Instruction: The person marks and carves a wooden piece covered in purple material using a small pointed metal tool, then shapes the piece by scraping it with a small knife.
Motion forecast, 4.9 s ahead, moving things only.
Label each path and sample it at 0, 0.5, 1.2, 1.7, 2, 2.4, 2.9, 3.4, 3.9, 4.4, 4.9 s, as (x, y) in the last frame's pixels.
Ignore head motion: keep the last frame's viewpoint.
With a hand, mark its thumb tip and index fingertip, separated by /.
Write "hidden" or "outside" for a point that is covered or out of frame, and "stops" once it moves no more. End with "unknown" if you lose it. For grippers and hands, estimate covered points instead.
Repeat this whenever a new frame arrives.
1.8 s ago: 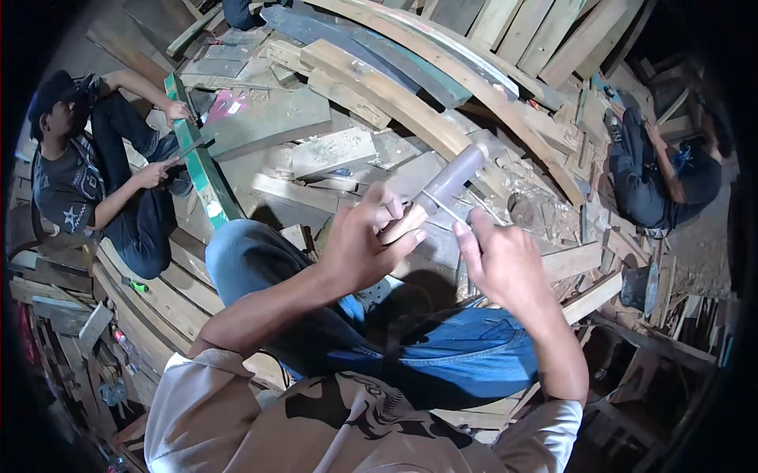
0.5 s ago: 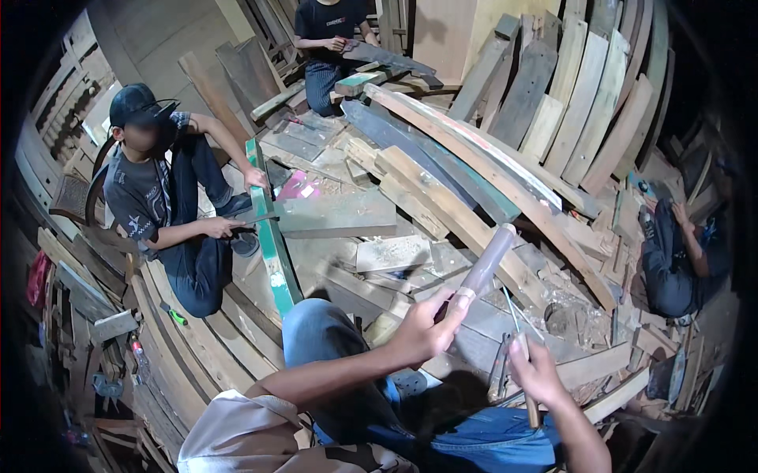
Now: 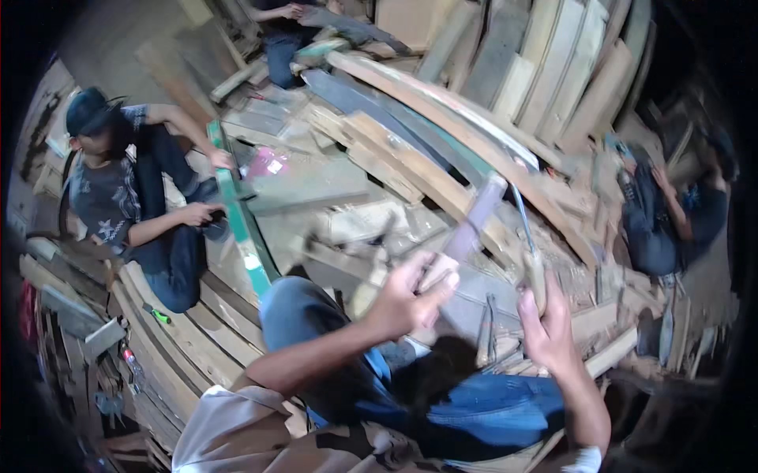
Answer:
wooden stick wrapped in purple sandpaper: (462, 239) (470, 249) (480, 277) (477, 273) (473, 274) (466, 267) (470, 271) (471, 272) (468, 273) (464, 269) (457, 286)
small thin knife with wooden handle: (534, 270) (514, 288) (518, 281) (516, 281) (514, 276) (496, 285) (503, 289) (510, 283) (508, 281) (503, 288) (501, 289)
left hand: (455, 275)/(448, 272) (471, 292)/(464, 273) (465, 310)/(470, 304) (462, 304)/(466, 308) (458, 305)/(465, 301) (451, 310)/(447, 311) (458, 313)/(457, 310) (451, 307)/(450, 306) (464, 315)/(458, 307) (459, 315)/(456, 306) (458, 321)/(456, 311)
right hand: (520, 287)/(525, 278) (513, 309)/(520, 288) (521, 311)/(531, 286) (517, 307)/(528, 287) (514, 306)/(528, 291) (503, 312)/(518, 305) (510, 310)/(523, 299) (510, 314)/(524, 302) (510, 306)/(525, 293) (505, 308)/(519, 294) (506, 312)/(520, 294)

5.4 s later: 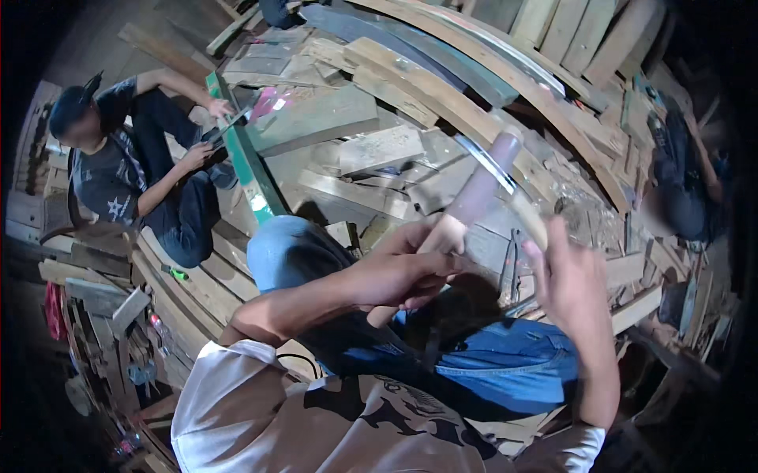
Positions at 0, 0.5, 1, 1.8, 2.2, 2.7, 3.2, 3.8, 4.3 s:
small thin knife with wooden handle: (527, 213) (533, 202) (529, 207) (517, 226) (537, 203) (522, 204) (518, 209) (512, 218) (491, 227)
left hand: (457, 259)/(459, 248) (457, 261)/(457, 247) (440, 262)/(445, 251) (461, 261)/(445, 264) (464, 224)/(473, 223) (457, 214)/(460, 244) (467, 238)/(455, 247) (463, 248)/(452, 247) (450, 251)/(448, 246)
right hand: (527, 245)/(545, 228) (529, 244)/(548, 231) (530, 240)/(551, 226) (518, 251)/(540, 239) (539, 232)/(553, 205) (531, 242)/(541, 212) (527, 241)/(535, 207) (528, 244)/(537, 228) (507, 259)/(528, 233)

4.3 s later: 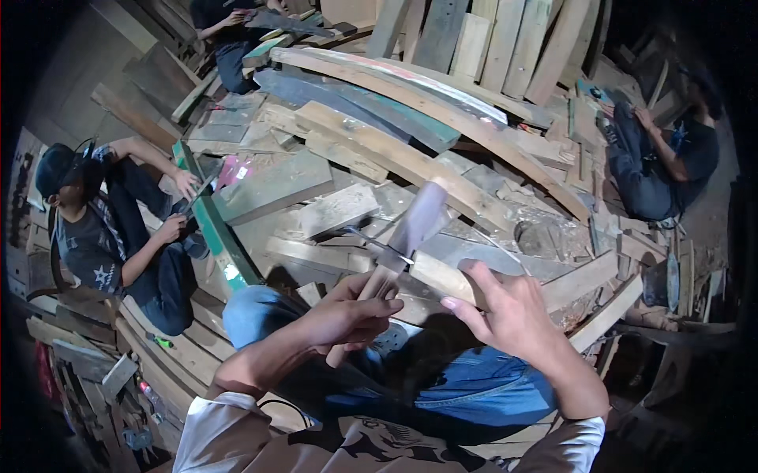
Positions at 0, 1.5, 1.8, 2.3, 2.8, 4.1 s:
small thin knife with wooden handle: (434, 272) (445, 255) (445, 254) (464, 243) (462, 241) (463, 247)
left hand: (398, 300)/(397, 295) (400, 310)/(396, 303) (399, 305)/(387, 299) (416, 304)/(405, 298) (415, 299)/(406, 281) (400, 290)/(392, 258)
right hand: (453, 298)/(470, 270) (466, 290)/(474, 248) (469, 289)/(478, 254) (484, 279)/(490, 244) (485, 273)/(487, 236) (490, 272)/(495, 239)

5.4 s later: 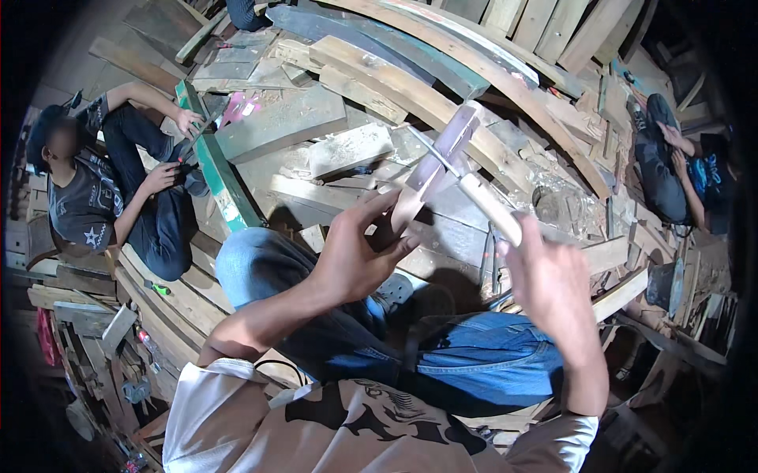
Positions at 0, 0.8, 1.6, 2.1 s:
small thin knife with wooden handle: (483, 200) (495, 198) (476, 218) (484, 189)
left hand: (413, 239)/(402, 190) (420, 234)/(407, 194) (428, 229)/(407, 209) (446, 227)/(438, 197)
right hand: (507, 248)/(519, 225) (521, 244)/(532, 221) (509, 242)/(521, 218) (507, 224)/(525, 209)

